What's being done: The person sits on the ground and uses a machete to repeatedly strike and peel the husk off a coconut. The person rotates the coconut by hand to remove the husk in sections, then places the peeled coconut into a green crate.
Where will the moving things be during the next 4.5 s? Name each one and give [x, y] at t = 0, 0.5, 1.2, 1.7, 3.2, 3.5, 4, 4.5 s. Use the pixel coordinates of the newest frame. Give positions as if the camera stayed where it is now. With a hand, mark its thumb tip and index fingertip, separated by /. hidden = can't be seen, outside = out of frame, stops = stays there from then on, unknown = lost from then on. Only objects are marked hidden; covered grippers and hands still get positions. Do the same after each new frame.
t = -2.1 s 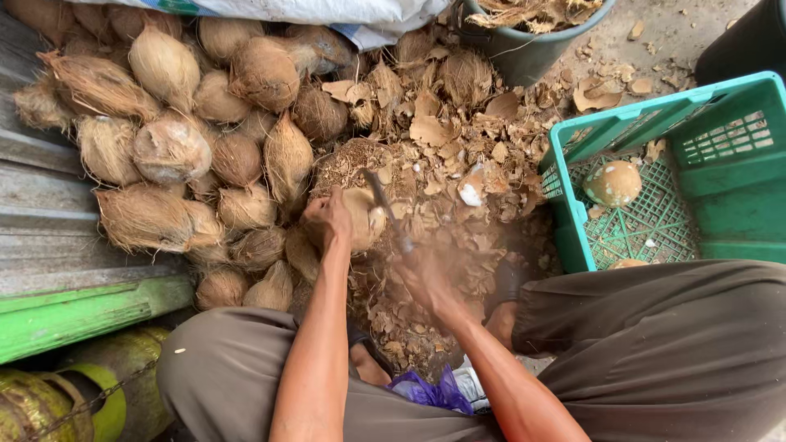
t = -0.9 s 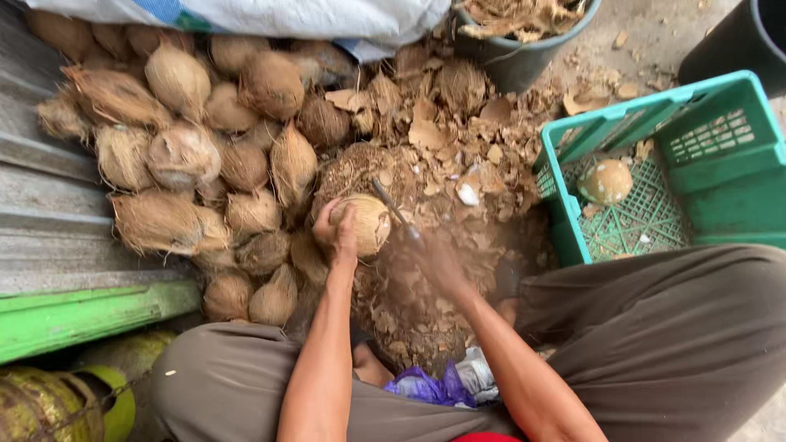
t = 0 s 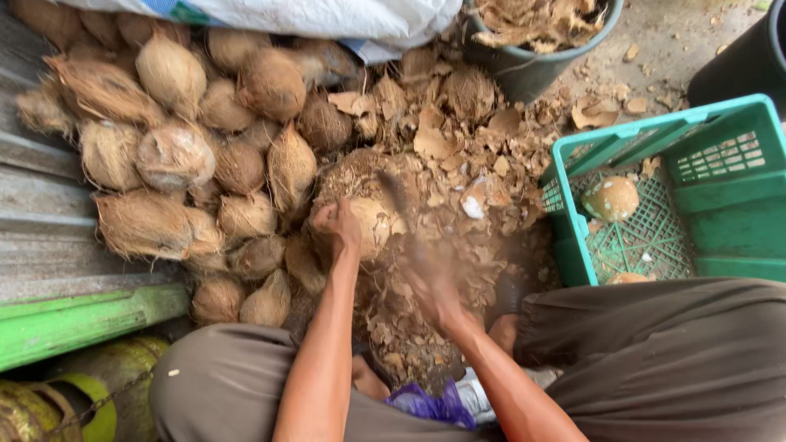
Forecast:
pale dehusked coconut: [364, 227] [362, 227] [364, 227] [360, 230] [364, 236] [355, 235] [361, 239] [353, 239]
machete: [403, 215] [390, 213] [390, 213] [399, 221] [395, 231] [402, 217] [406, 219] [399, 208]
left hand: [344, 200]/[347, 209] [340, 194]/[348, 207] [340, 199]/[343, 213] [353, 208]/[341, 217] [347, 213]/[342, 219] [335, 212]/[337, 220] [357, 209]/[339, 209] [326, 213]/[334, 220]
right hand: [402, 255]/[412, 255] [393, 256]/[402, 247] [401, 253]/[406, 261] [406, 263]/[416, 268] [407, 267]/[417, 270] [409, 263]/[411, 268] [409, 270]/[419, 270] [404, 270]/[409, 266]

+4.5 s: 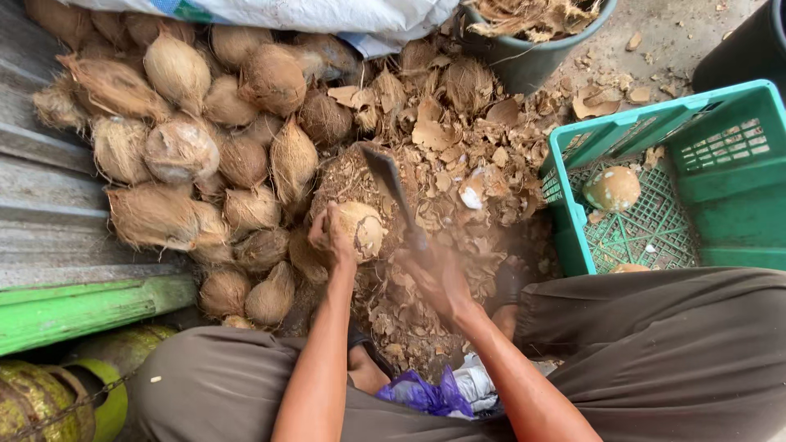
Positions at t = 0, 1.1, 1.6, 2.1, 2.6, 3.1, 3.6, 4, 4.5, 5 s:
machete: [398, 198] [387, 215] [439, 171] [393, 223] [398, 216] [435, 170] [402, 211] [398, 218] [402, 215] [393, 221]
left hand: [328, 204]/[337, 212] [334, 194]/[342, 207] [334, 201]/[340, 204] [337, 200]/[336, 203] [343, 200]/[335, 202] [338, 204]/[341, 207] [343, 212]/[343, 213] [351, 212]/[341, 213] [343, 198]/[336, 193] [340, 202]/[339, 205]
right hand: [403, 258]/[409, 255] [391, 260]/[400, 268] [407, 240]/[416, 247] [404, 244]/[416, 257] [395, 261]/[400, 250] [419, 238]/[428, 253] [395, 256]/[402, 243] [402, 262]/[399, 233] [402, 264]/[412, 259] [393, 267]/[396, 253]

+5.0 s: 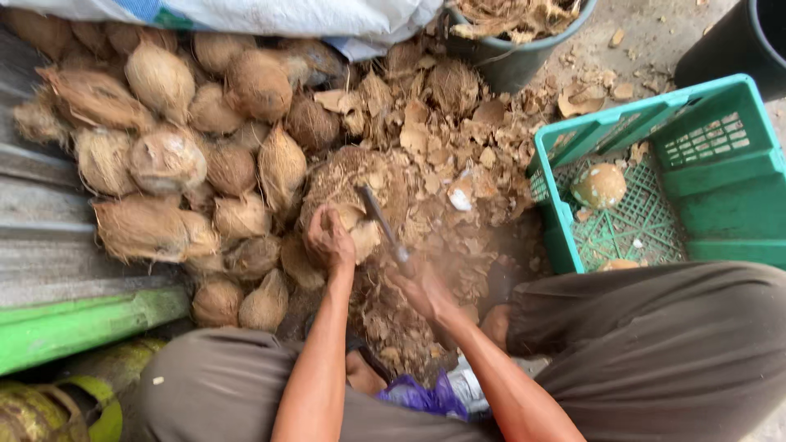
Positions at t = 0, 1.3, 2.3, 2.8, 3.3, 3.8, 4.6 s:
machete: [383, 223] [393, 210] [389, 224] [388, 228] [393, 210] [390, 221] [401, 193]
right hand: [385, 269]/[387, 255] [392, 265]/[400, 253] [399, 269]/[406, 268] [396, 271]/[403, 283] [392, 260]/[411, 273] [392, 266]/[406, 272] [400, 248]/[409, 263]

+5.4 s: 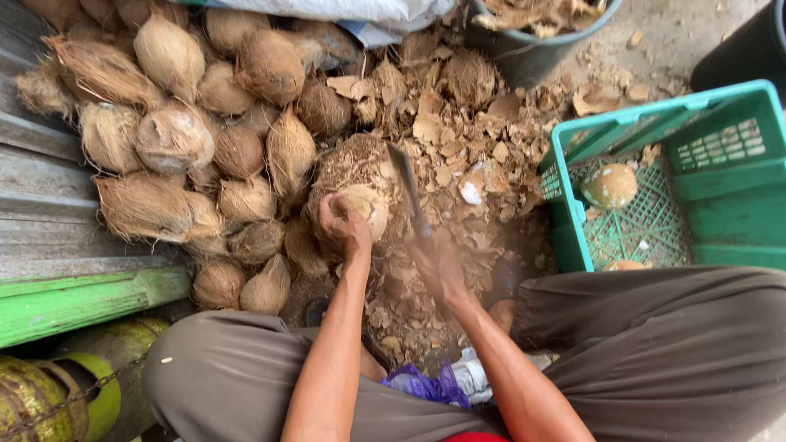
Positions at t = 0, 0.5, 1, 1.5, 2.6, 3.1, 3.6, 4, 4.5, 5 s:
machete: [410, 192] [392, 205] [393, 204] [400, 211] [421, 174] [393, 208] [399, 211] [410, 188] [390, 212] [384, 217]
right hand: [411, 237]/[418, 253] [398, 251]/[418, 264] [402, 242]/[401, 251] [402, 250]/[401, 255] [408, 241]/[415, 253] [397, 246]/[403, 251] [403, 249]/[401, 251] [413, 245]/[420, 259] [402, 241]/[409, 259] [406, 247]/[413, 267]

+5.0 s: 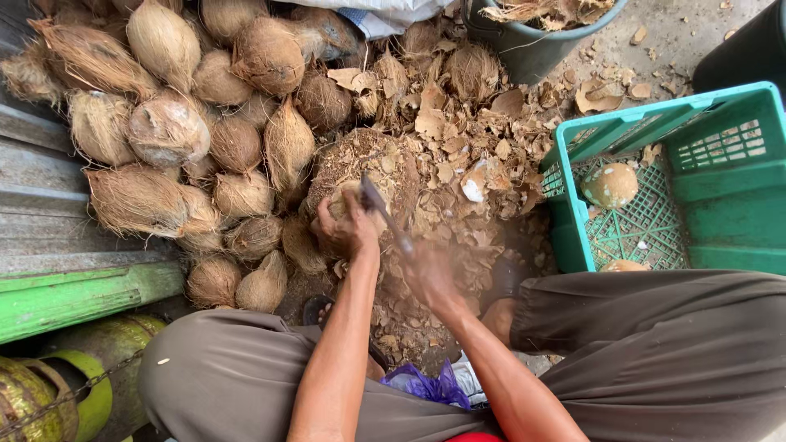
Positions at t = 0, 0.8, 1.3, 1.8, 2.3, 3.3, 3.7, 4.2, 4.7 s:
machete: [384, 214] [420, 189] [392, 204] [395, 185] [390, 199] [386, 204] [397, 200] [411, 180] [415, 174]
left hand: [342, 187]/[331, 202] [347, 195]/[334, 187] [344, 187]/[329, 184] [343, 195]/[335, 188] [347, 191]/[339, 189] [351, 191]/[340, 192] [348, 196]/[337, 192] [359, 194]/[339, 191] [338, 186]/[341, 200]
right hand: [406, 244]/[413, 265] [416, 242]/[419, 255] [398, 254]/[411, 264] [399, 245]/[408, 256] [396, 243]/[403, 245] [396, 241]/[402, 228] [402, 240]/[405, 242] [414, 237]/[421, 228] [409, 242]/[414, 249]

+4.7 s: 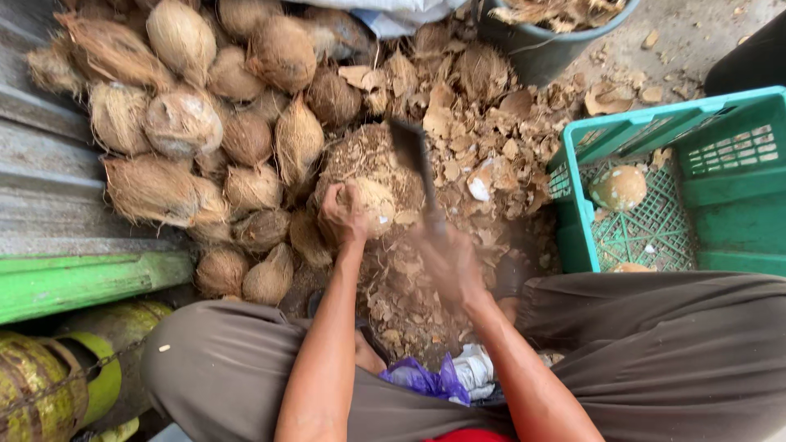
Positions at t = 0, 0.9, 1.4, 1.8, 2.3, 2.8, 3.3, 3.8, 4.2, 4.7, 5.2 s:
machete: [422, 172] [396, 205] [419, 182] [396, 194] [396, 187] [398, 201] [405, 204] [400, 208] [429, 169] [410, 181] [416, 181]
left hand: [346, 182]/[349, 196] [350, 185]/[350, 193] [359, 190]/[342, 183] [347, 179]/[353, 184] [342, 178]/[355, 193] [343, 178]/[356, 179] [350, 182]/[354, 184] [351, 191]/[347, 190] [340, 191]/[347, 195] [339, 191]/[341, 188] [345, 191]/[343, 185]

